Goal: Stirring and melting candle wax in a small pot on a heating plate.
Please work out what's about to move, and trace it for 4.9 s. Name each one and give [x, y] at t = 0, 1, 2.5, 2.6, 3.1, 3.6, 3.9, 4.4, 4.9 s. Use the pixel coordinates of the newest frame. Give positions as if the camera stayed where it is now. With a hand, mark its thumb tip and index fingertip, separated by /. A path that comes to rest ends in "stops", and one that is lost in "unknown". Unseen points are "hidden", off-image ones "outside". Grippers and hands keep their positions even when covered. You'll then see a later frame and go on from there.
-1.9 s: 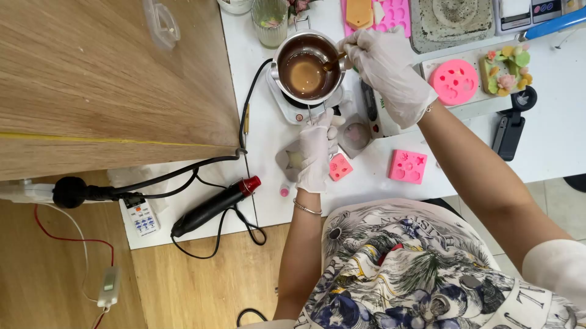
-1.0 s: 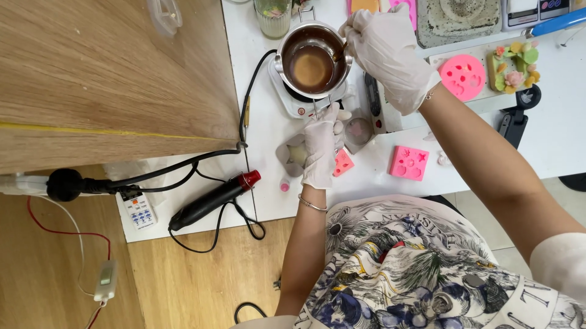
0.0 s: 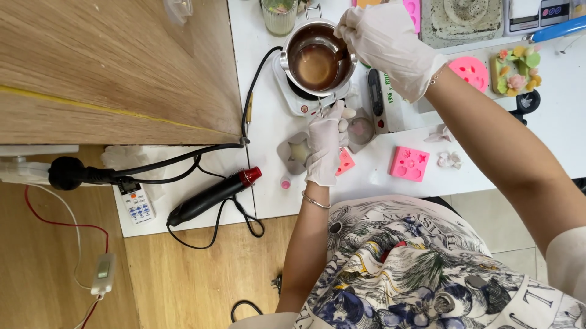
small stirring spoon: [342, 54] [338, 48] [336, 51] [338, 50] [349, 42] [347, 40] [334, 53] [327, 53] [340, 36]
right hand: [343, 27]/[346, 32] [347, 29]/[336, 36] [344, 32]/[337, 36] [346, 33]/[337, 38] [347, 23]/[345, 24] [350, 22]/[346, 32] [344, 34]/[333, 38] [338, 38]/[328, 41] [352, 20]/[343, 30]

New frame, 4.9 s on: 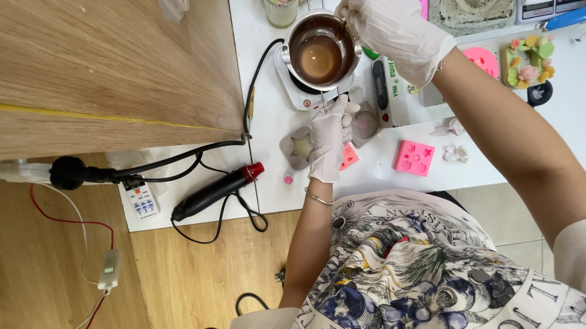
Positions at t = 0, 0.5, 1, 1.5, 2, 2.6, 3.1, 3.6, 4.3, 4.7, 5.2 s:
small stirring spoon: [342, 28] [334, 39] [336, 32] [342, 21] [340, 23] [327, 42] [334, 30] [330, 31] [328, 29] [318, 49] [329, 25]
right hand: [355, 11]/[345, 21] [346, 24]/[333, 30] [352, 20]/[338, 24] [354, 16]/[347, 23] [354, 4]/[344, 20] [343, 25]/[330, 33] [353, 18]/[338, 24] [346, 21]/[334, 27] [351, 21]/[334, 24] [334, 34]/[324, 37] [352, 21]/[332, 24]

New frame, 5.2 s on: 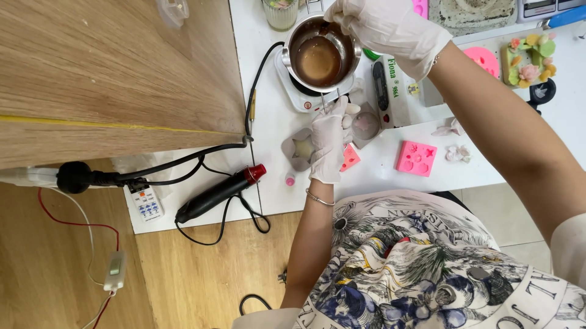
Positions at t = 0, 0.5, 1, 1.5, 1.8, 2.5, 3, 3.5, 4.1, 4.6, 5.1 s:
small stirring spoon: [327, 28] [317, 49] [327, 26] [334, 58] [338, 40] [330, 36] [342, 54] [331, 40] [331, 64] [326, 45] [328, 28]
right hand: [349, 23]/[329, 27] [333, 33]/[323, 37] [350, 26]/[330, 28] [351, 43]/[339, 47] [361, 25]/[343, 31] [349, 28]/[336, 28] [352, 35]/[343, 42] [347, 27]/[339, 34] [352, 55]/[343, 57] [357, 41]/[341, 36] [364, 33]/[342, 25]

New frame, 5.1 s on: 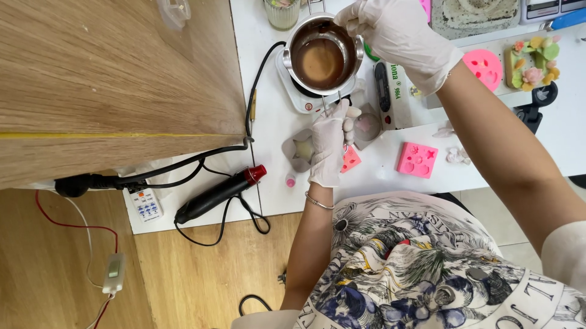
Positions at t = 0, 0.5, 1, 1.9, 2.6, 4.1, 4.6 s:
small stirring spoon: [329, 27] [326, 42] [325, 34] [326, 40] [324, 40] [328, 23] [328, 25]
right hand: [364, 32]/[343, 24] [356, 38]/[337, 38] [343, 18]/[335, 24] [353, 35]/[335, 36] [352, 37]/[334, 38] outside/[335, 20] [346, 7]/[336, 19]

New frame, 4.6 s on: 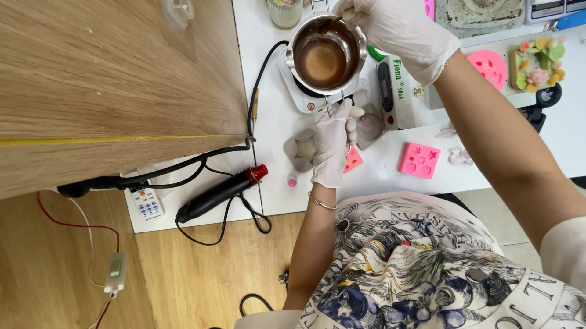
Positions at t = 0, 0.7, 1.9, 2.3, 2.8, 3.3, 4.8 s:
small stirring spoon: [331, 23] [325, 28] [328, 54] [326, 41] [339, 37] [338, 47] [343, 36]
right hand: [350, 5]/[339, 17] [353, 25]/[335, 26] [347, 39]/[341, 42] [347, 31]/[336, 30] [359, 23]/[349, 25] [356, 32]/[347, 30] [368, 22]/[352, 21]

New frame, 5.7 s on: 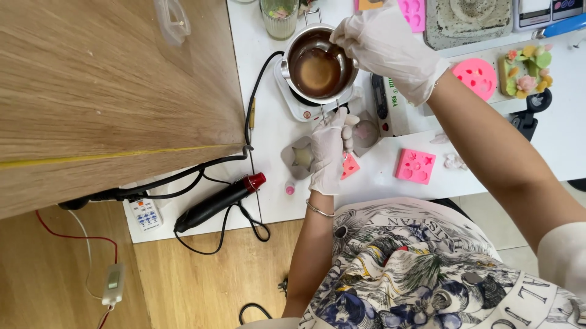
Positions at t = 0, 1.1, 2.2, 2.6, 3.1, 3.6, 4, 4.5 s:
small stirring spoon: [332, 50] [330, 41] [324, 39] [323, 40] [335, 64] [336, 56] [344, 43] [338, 48]
right hand: [352, 40]/[342, 39] [356, 37]/[343, 33] [348, 38]/[335, 32] [348, 39]/[337, 34] [358, 49]/[348, 54] [347, 46]/[340, 43] [362, 27]/[353, 30] [362, 34]/[347, 39]

